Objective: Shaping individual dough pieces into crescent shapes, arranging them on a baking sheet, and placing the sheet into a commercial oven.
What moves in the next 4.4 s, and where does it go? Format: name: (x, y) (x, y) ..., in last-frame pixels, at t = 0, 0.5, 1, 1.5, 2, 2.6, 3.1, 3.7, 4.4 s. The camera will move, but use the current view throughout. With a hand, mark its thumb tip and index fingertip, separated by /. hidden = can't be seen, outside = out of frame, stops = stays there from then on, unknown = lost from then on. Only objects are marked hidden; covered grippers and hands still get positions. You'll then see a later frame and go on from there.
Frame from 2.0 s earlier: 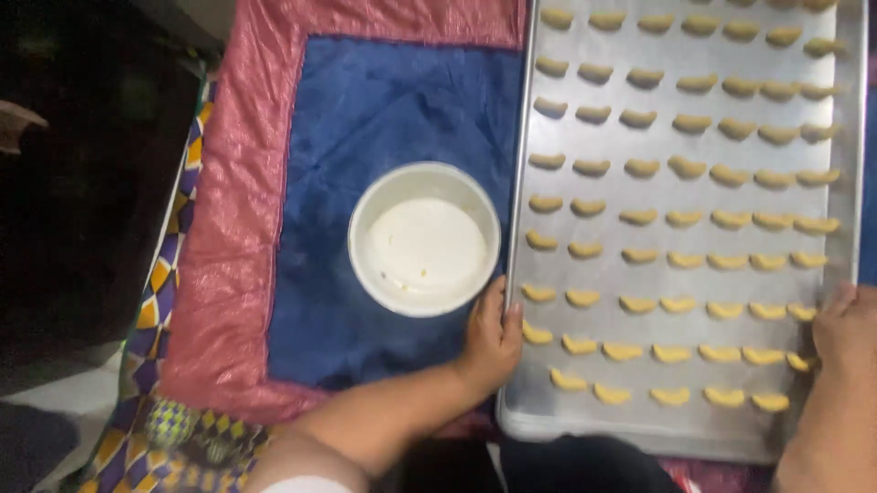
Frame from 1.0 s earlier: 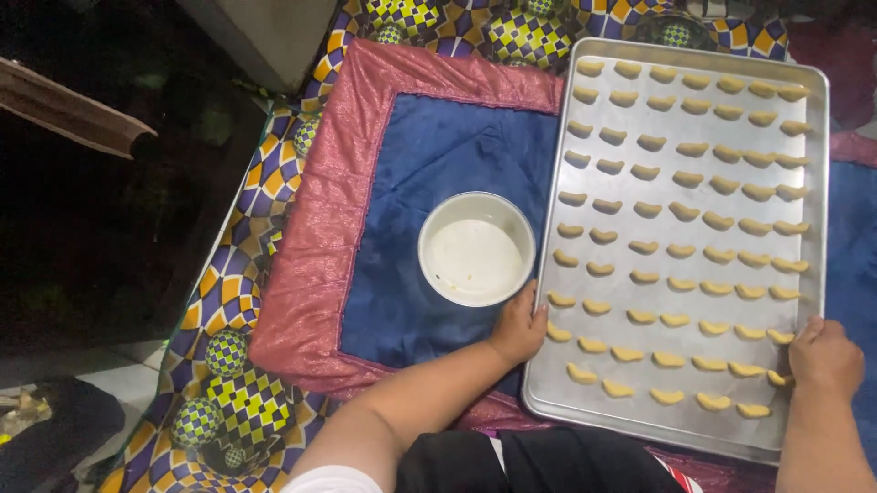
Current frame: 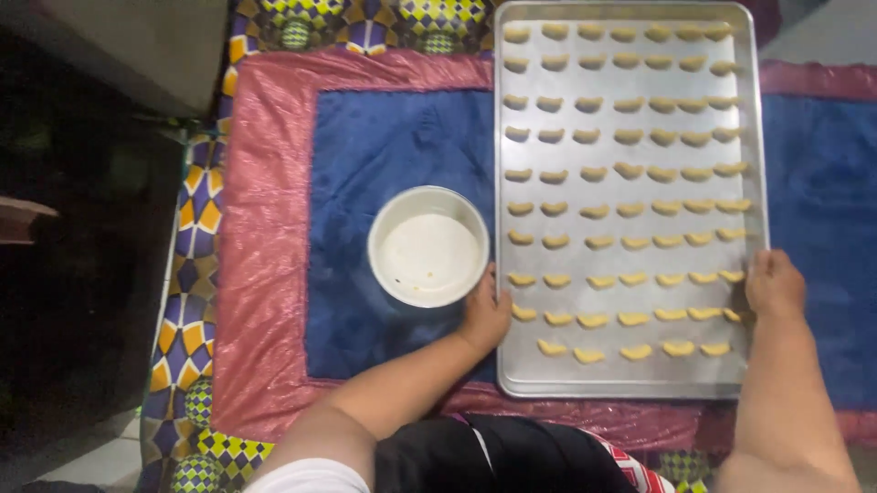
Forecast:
metal baking sheet with crescent dough pieces: (628, 192) (632, 193) (635, 197) (627, 185) (618, 176) (612, 183) (609, 187) (601, 181) (608, 183)
left hand: (504, 295)/(492, 267) (506, 279)/(490, 260) (506, 278)/(499, 262) (493, 268)/(486, 254) (485, 259)/(475, 247) (488, 268)/(481, 253) (492, 270)/(485, 259) (485, 268)/(480, 260) (485, 260)/(479, 250)
right hand: (761, 252)/(761, 260) (754, 274)/(747, 290) (757, 286)/(752, 300) (747, 281)/(741, 288) (745, 263)/(737, 277) (734, 263)/(729, 271) (731, 263)/(721, 272) (727, 252)/(723, 266) (722, 264)/(719, 276)

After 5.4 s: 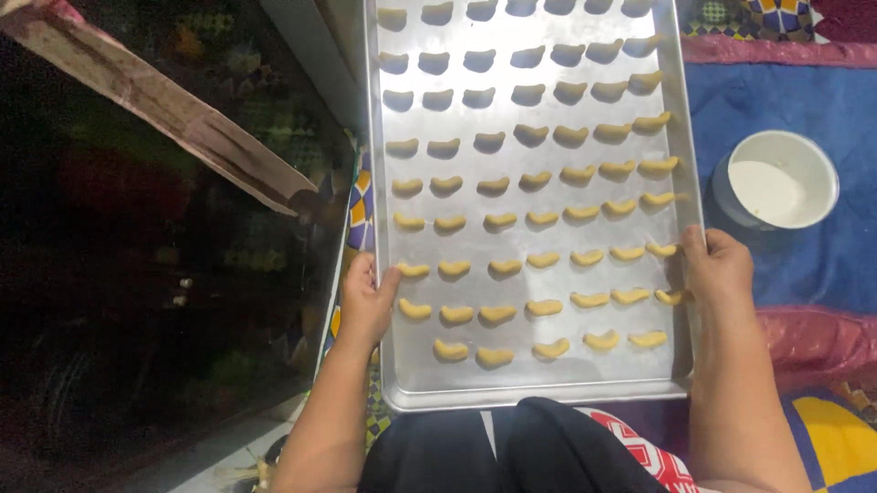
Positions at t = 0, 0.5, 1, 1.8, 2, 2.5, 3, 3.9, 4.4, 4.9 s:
metal baking sheet with crescent dough pieces: (530, 164) (532, 155) (526, 145) (538, 63) (540, 15) outside outside outside outside outside
left hand: (396, 276)/(391, 265) (393, 265)/(387, 255) (383, 251)/(380, 242) (383, 176)/(379, 166) (380, 138)/(375, 126) (371, 100)/(369, 88) (377, 111)/(372, 98) (364, 75)/(359, 68) (332, 6)/(324, 4) outside
right hand: (692, 233)/(687, 250) (686, 235)/(683, 248) (684, 231)/(678, 244) (689, 166)/(683, 181) (689, 129)/(685, 146) (683, 94)/(678, 111) (665, 78)/(656, 96) (651, 69)/(652, 73) (640, 13)/(657, 12) outside

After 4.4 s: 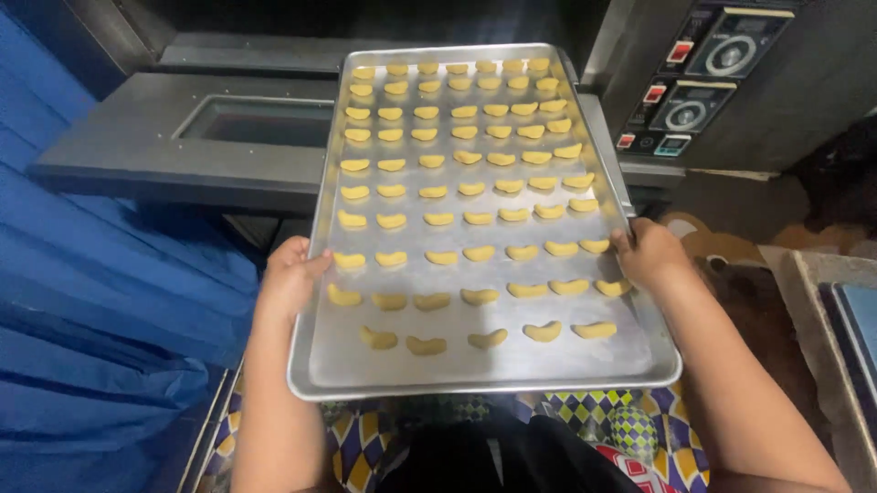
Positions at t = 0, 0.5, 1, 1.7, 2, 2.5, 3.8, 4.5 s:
metal baking sheet with crescent dough pieces: (469, 181) (450, 57) outside outside outside outside outside hidden
steel oven door with window: (308, 126) (308, 126) (308, 126) (308, 126) (308, 126) (308, 126) (373, 70) outside
left hand: (328, 252)/(322, 251) (338, 126)/(321, 123) (362, 147)/(372, 138) (391, 33)/(401, 33) (402, 5)/(405, 2) outside (374, 149)/(372, 141) outside
right hand: (615, 236)/(631, 235) (568, 117)/(600, 115) (567, 169)/(557, 166) (542, 32)/(524, 33) outside outside (479, 145)/(481, 147) outside

